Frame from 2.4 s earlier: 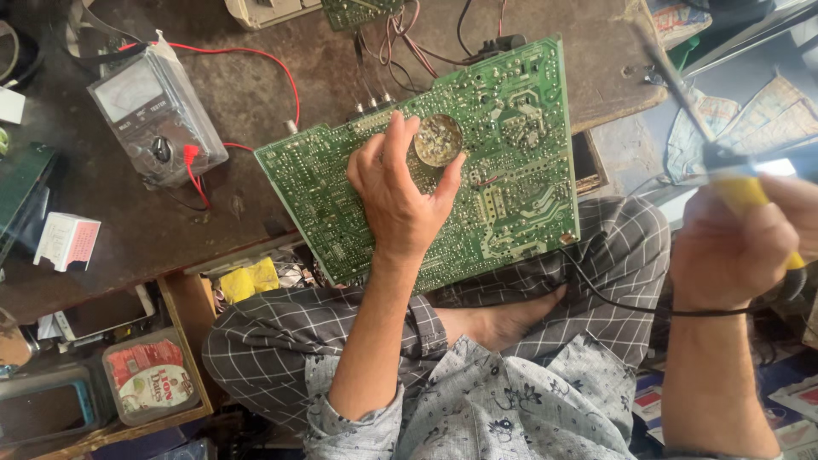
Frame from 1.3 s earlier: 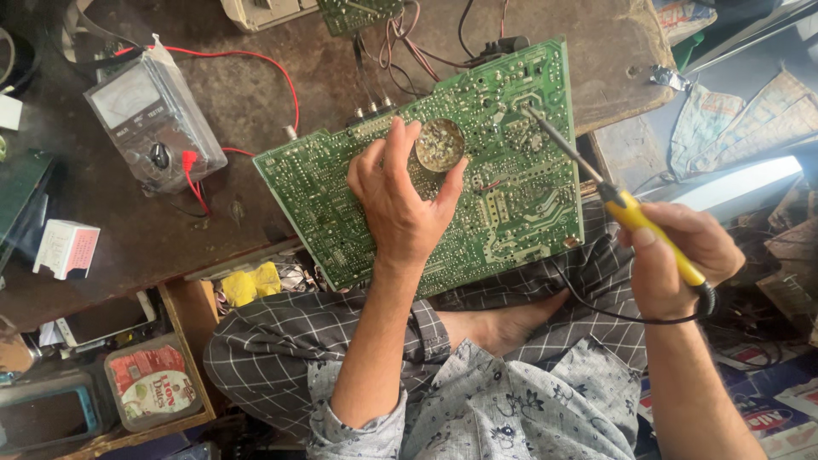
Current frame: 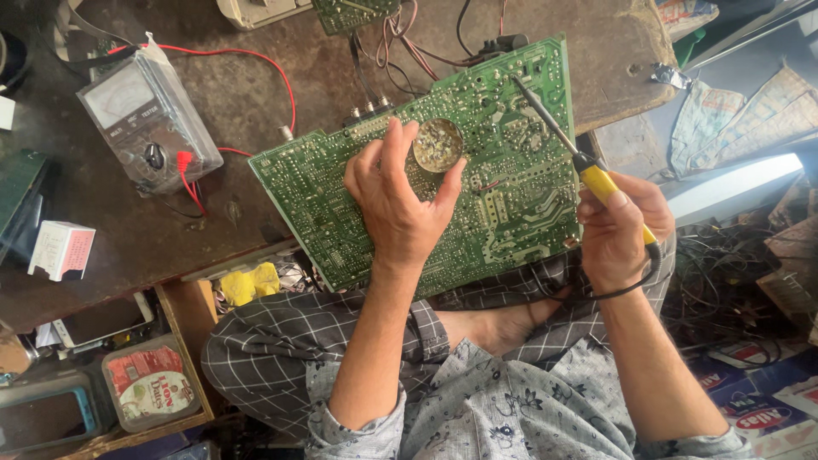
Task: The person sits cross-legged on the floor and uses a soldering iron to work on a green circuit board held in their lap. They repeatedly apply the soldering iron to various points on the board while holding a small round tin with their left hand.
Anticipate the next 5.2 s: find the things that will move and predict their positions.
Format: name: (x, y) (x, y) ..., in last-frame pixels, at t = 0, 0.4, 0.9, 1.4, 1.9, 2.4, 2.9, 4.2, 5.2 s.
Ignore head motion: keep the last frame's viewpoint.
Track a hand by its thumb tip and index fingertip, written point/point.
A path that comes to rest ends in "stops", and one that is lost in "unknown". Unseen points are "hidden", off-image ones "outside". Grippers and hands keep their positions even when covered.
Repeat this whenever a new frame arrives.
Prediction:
yellow-handled soldering iron: (592, 174) (609, 185) (630, 201) (615, 199) (607, 193) (597, 189) (597, 187) (604, 275) (583, 132)
small round metal tin: (437, 146) (453, 152) (466, 171) (461, 171) (454, 164) (443, 160) (443, 159) (416, 195) (347, 173)
left hand: (461, 161)/(396, 122) (473, 165)/(407, 127) (489, 185)/(424, 153) (482, 182)/(417, 147) (477, 177)/(412, 142) (464, 173)/(398, 138) (468, 171)/(400, 136) (443, 205)/(363, 177) (381, 187)/(297, 156)
right hand: (621, 195)/(612, 178) (634, 206)/(631, 187) (661, 224)/(656, 209) (645, 219)/(640, 202) (635, 214)/(630, 198) (625, 211)/(620, 195) (626, 209)/(620, 194) (621, 293)/(629, 284) (618, 124)/(600, 111)

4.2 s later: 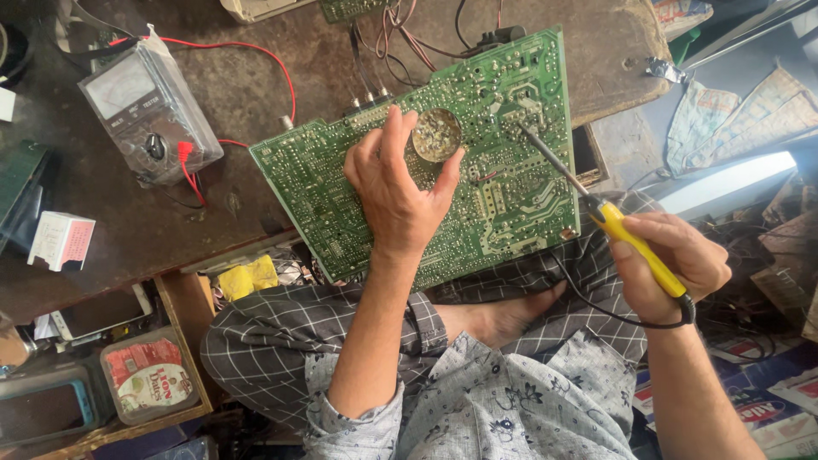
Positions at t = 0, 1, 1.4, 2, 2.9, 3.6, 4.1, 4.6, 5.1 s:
yellow-handled soldering iron: (606, 215) (587, 89) (568, 77) (570, 68) (577, 58) (573, 48) (569, 43) (583, 92) (534, 190)
small round metal tin: (436, 134) (371, 121) (384, 109) (380, 110) (390, 106) (392, 105) (394, 104) (402, 103) (400, 120)
left hand: (458, 150)/(391, 110) (400, 138)/(328, 100) (413, 127)/(344, 88) (408, 127)/(341, 89) (416, 123)/(353, 84) unknown
right hand: (621, 229)/(628, 221) (618, 79)/(602, 69) (599, 69)/(586, 62) (595, 66)/(587, 51) (595, 57)/(584, 44) (600, 36)/(591, 36) (572, 53)/(575, 37) (611, 95)/(603, 95) (543, 213)/(551, 195)

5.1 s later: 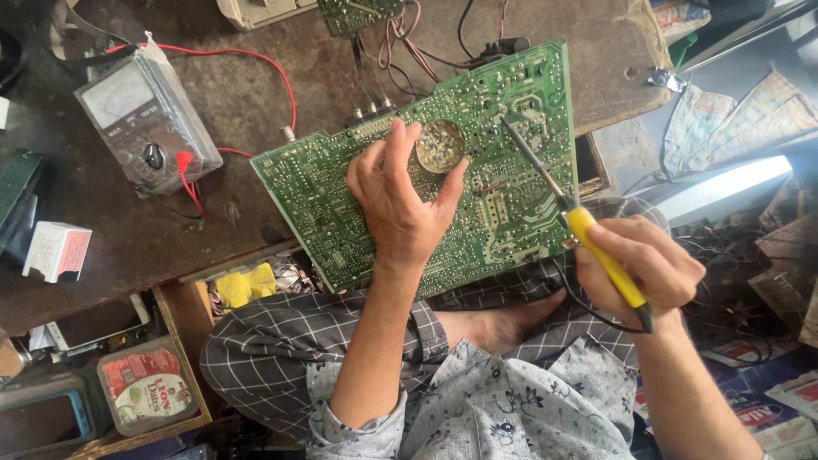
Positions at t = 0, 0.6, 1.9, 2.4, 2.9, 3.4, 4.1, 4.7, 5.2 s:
yellow-handled soldering iron: (576, 217) (471, 234) (549, 234) (541, 244) (533, 246) (543, 245) (561, 210) (589, 157) (597, 172)
small round metal tin: (440, 146) (357, 166) (436, 166) (426, 170) (425, 172) (412, 181) (397, 172) (402, 168) (424, 161)
left hand: (461, 160)/(394, 123) (391, 179)/(307, 143) (461, 179)/(393, 144) (455, 184)/(381, 146) (451, 185)/(379, 151) (439, 192)/(364, 160) (425, 184)/(351, 151) (427, 178)/(359, 148) (445, 173)/(386, 144)
right hand: (586, 241)/(596, 224) (479, 260)/(480, 246) (558, 263)/(566, 249) (542, 275)/(553, 262) (535, 278)/(543, 263) (551, 268)/(562, 260) (587, 228)/(583, 222) (620, 164)/(610, 162) (630, 184)/(615, 183)

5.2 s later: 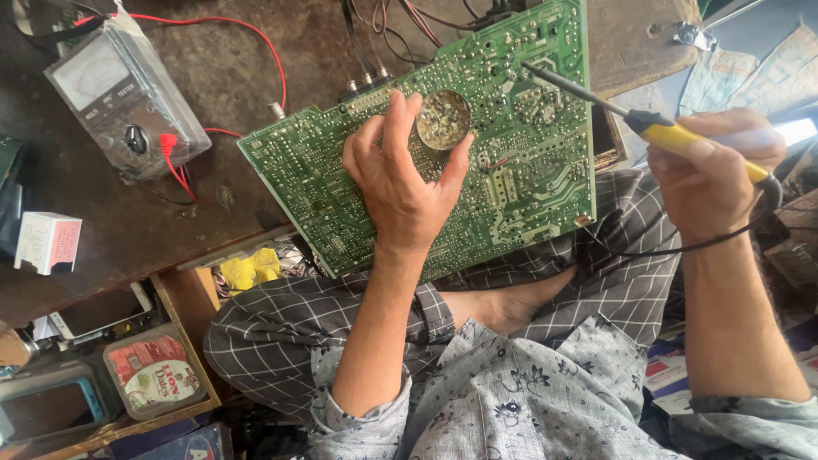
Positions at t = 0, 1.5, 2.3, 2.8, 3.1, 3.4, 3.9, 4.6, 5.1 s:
yellow-handled soldering iron: (656, 129) (607, 190) (578, 198) (590, 197) (604, 187) (641, 210) (619, 213) (613, 211) (625, 201)
small round metal tin: (442, 120) (449, 126) (437, 128) (445, 124) (457, 114) (462, 127) (469, 137) (463, 133) (467, 130)
left hand: (468, 136)/(395, 97) (477, 140)/(401, 103) (467, 141)/(385, 104) (471, 139)/(392, 101) (485, 131)/(405, 87) (488, 141)/(411, 100) (494, 151)/(416, 110) (489, 147)/(409, 106) (493, 145)/(416, 103)
right hand: (702, 143)/(680, 142) (624, 214)/(634, 199) (583, 227)/(596, 210) (595, 226)/(609, 209) (609, 221)/(626, 203) (645, 239)/(670, 225) (624, 245)/(642, 226) (614, 240)/(636, 226) (641, 226)/(657, 214)

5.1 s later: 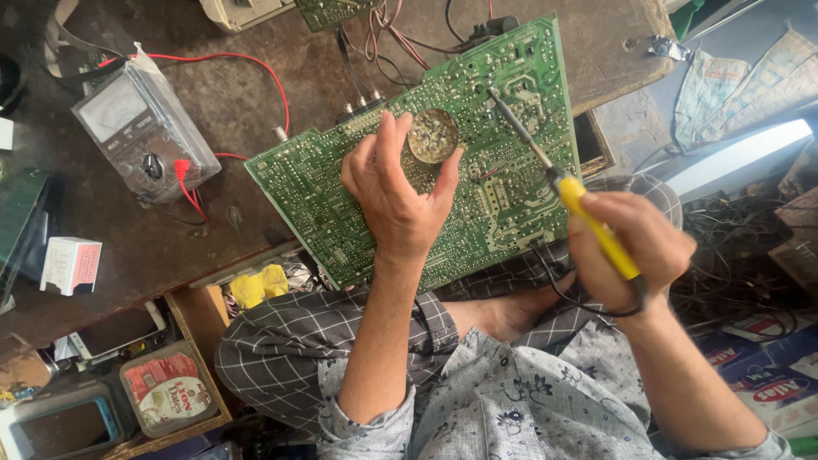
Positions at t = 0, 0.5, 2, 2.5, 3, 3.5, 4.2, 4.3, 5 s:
yellow-handled soldering iron: (567, 188) (612, 166) (683, 148) (651, 342) (581, 351) (618, 298) (586, 251) (574, 251) (527, 259)
small round metal tin: (432, 135) (435, 139) (449, 174) (445, 250) (397, 265) (405, 235) (410, 211) (404, 212) (379, 212)
left hand: (458, 147)/(386, 115) (462, 151)/(389, 119) (475, 180)/(408, 163) (472, 250)/(402, 247) (424, 265)/(355, 263) (428, 237)/(366, 230) (431, 217)/(374, 204) (426, 218)/(368, 204) (405, 217)/(339, 203)
right hand: (583, 208)/(593, 196) (648, 182)/(636, 178) (682, 154)/(688, 142) (670, 369)/(678, 347) (597, 368)/(606, 361) (634, 315)/(647, 307) (596, 270)/(608, 264) (584, 270)/(597, 262) (531, 279)/(534, 272)

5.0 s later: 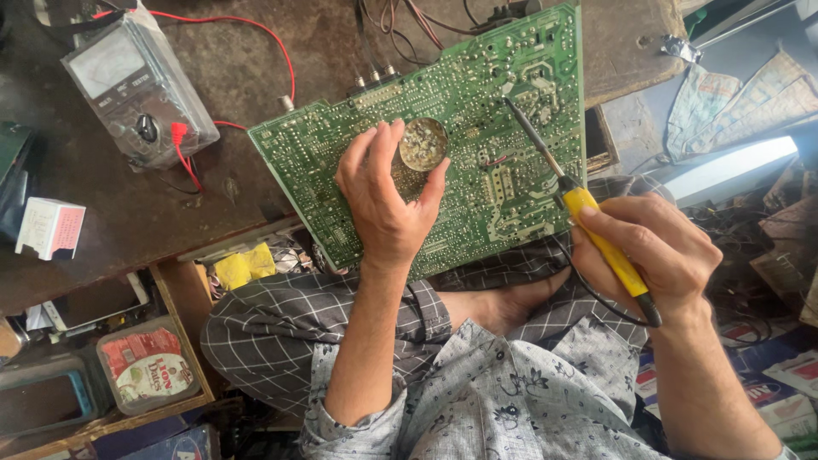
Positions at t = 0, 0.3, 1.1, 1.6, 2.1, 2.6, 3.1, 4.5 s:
yellow-handled soldering iron: (576, 199) (570, 199) (617, 208) (595, 202) (587, 200) (599, 196) (601, 196) (637, 183)
right hand: (578, 222)/(586, 210) (573, 224)/(582, 210) (625, 227)/(637, 215) (609, 222)/(618, 211) (598, 220)/(608, 211) (613, 213)/(622, 207) (617, 213)/(623, 207) (662, 204)/(657, 198)

